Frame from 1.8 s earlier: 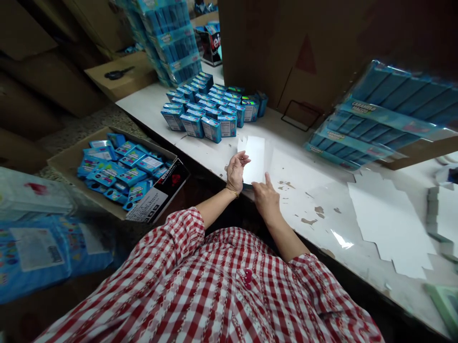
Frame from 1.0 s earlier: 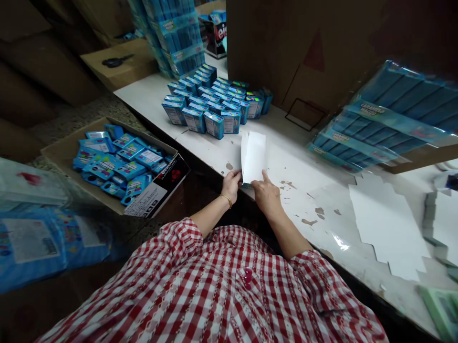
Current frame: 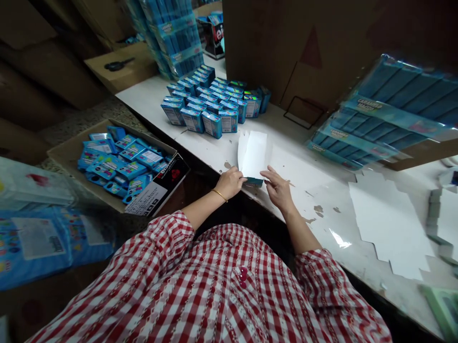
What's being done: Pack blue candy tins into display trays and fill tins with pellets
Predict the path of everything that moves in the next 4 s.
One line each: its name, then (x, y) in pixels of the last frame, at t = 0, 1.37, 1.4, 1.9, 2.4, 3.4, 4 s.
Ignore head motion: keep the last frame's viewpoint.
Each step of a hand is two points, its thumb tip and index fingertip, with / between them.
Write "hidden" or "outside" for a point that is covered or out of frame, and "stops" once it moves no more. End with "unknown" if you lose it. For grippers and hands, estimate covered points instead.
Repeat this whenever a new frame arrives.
blue and white cardboard display tray: (253, 158) (253, 155) (252, 155) (249, 165) (245, 183) (255, 203) (254, 205)
left hand: (245, 179)/(242, 181) (250, 182)/(252, 184) (250, 183)/(251, 184) (258, 197)/(262, 193) (236, 162)/(230, 150) (246, 175)/(251, 176) (249, 177)/(251, 177)
right hand: (267, 182)/(258, 174) (266, 179)/(260, 172) (266, 179)/(260, 171) (284, 172)/(273, 166) (235, 214)/(239, 216) (273, 179)/(262, 169) (262, 175)/(256, 173)

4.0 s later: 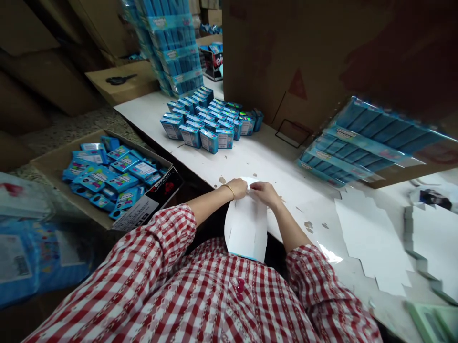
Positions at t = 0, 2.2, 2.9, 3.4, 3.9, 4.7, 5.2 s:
blue and white cardboard display tray: (247, 221) (244, 217) (262, 187) (260, 191) (266, 206) (272, 204) (274, 207)
left hand: (242, 193)/(244, 192) (246, 194)/(245, 182) (249, 199)/(254, 189) (247, 198)/(244, 198) (249, 207)/(263, 200) (256, 207)/(253, 204) (261, 204)/(256, 200)
right hand: (256, 192)/(250, 189) (254, 192)/(253, 189) (262, 200)/(264, 195) (259, 207)/(262, 206) (276, 196)/(273, 200) (272, 219)/(273, 213) (277, 213)/(280, 209)

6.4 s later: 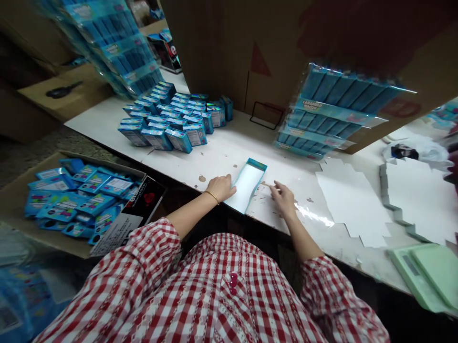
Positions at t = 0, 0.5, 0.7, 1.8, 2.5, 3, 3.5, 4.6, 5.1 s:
blue and white cardboard display tray: (245, 186) (241, 185) (230, 180) (233, 187) stops
bunch of three blue candy tins: (197, 130) (197, 130) (197, 130) (198, 130) (211, 131) (216, 125) (229, 154) (231, 156) (226, 152)
left hand: (233, 187)/(228, 180) (231, 177)/(230, 170) (219, 170)/(215, 162) (187, 146)/(168, 134) (208, 153)/(192, 135) (222, 138)/(200, 117) (234, 168)/(212, 143) (223, 175)/(219, 158) (225, 176)/(213, 157)
right hand: (273, 183)/(275, 180) (249, 176)/(249, 173) (237, 156)/(242, 149) (192, 135)/(190, 117) (209, 138)/(203, 124) (223, 115)/(223, 110) (244, 144)/(234, 138) (232, 166)/(230, 148) (222, 167)/(217, 150)

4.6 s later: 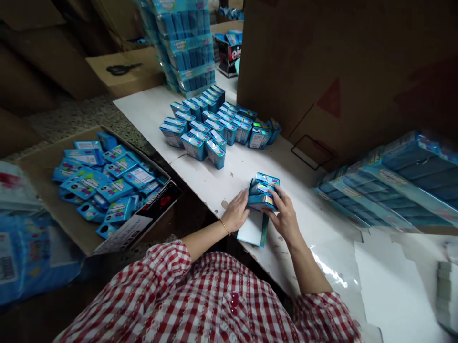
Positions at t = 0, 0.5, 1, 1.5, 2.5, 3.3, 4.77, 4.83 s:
bunch of two blue candy tins: (259, 135) (259, 135) (258, 134) (293, 154) (255, 213) (259, 213) stops
single blue candy tin: (273, 130) (273, 130) (273, 130) (273, 130) (273, 130) (271, 138) (254, 237) (257, 240)
left hand: (248, 211)/(249, 190) (250, 212)/(244, 187) (249, 209)/(249, 188) (250, 212)/(246, 190) (242, 231)/(245, 209) (245, 227)/(245, 201) (237, 212)/(237, 199) (240, 209)/(238, 194)
right hand: (265, 209)/(269, 190) (254, 207)/(254, 188) (257, 141)/(263, 117) (285, 168)/(299, 132) (244, 224)/(242, 202) (273, 133)/(278, 128) (251, 248)/(254, 225) (274, 254)/(280, 232)

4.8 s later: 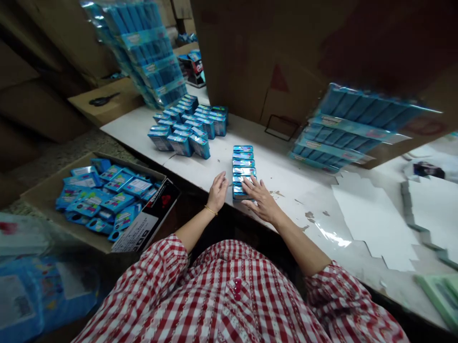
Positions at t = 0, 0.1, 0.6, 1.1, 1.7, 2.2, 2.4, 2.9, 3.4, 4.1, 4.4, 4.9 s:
bunch of three blue candy tins: (243, 157) (243, 157) (251, 160) stops
bunch of two blue candy tins: (244, 176) (244, 176) (250, 180) stops
single blue candy tin: (243, 191) (245, 192) (251, 198) stops
clear plastic bag: (326, 215) (326, 215) (314, 204) (321, 203) (272, 155) (251, 156) (250, 159) (250, 149) (251, 100) (246, 154) (249, 170) (249, 168)
left hand: (226, 179)/(225, 173) (228, 176)/(225, 169) (244, 177)/(245, 171) (242, 180)/(237, 170) (243, 178)/(243, 162) (240, 163)/(241, 165) (246, 168)/(248, 169) (230, 146)/(233, 148) (232, 120)/(234, 116) (239, 161)/(242, 165) (240, 177)/(235, 169) (244, 171)/(244, 174)
right hand: (243, 201)/(240, 182) (261, 199)/(261, 180) (327, 224)/(327, 223) (328, 210)/(326, 213) (268, 175)/(267, 180) (263, 175)/(265, 160) (262, 170)/(258, 160) (275, 150)/(278, 141) (279, 116)/(282, 116) (265, 165)/(263, 166) (267, 178)/(272, 173) (271, 176)/(269, 176)

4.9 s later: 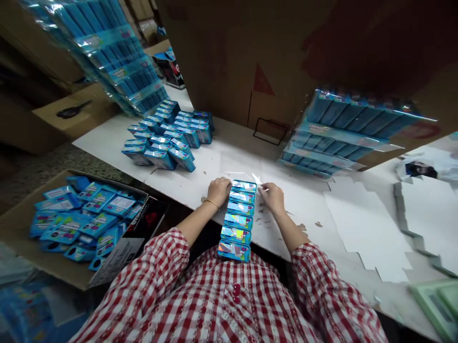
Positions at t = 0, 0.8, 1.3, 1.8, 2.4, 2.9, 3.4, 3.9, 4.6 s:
clear plastic bag: (241, 173) (243, 167) (244, 169) (241, 163) (245, 169) (250, 172) (245, 171) (241, 172) (241, 179)
left hand: (231, 185)/(232, 187) (233, 178)/(233, 179) (234, 177)/(233, 179) (227, 194)/(229, 192) (226, 196)/(226, 196) (226, 194)/(225, 196) (226, 200)/(228, 200) (225, 194)/(226, 194) (226, 189)/(229, 187)
right hand: (260, 188)/(259, 187) (261, 185)/(258, 182) (260, 183)/(257, 186) (258, 196)/(255, 193) (257, 201)/(256, 202) (257, 207)/(256, 211) (257, 207)/(257, 212) (256, 200)/(255, 203) (255, 196)/(252, 191)

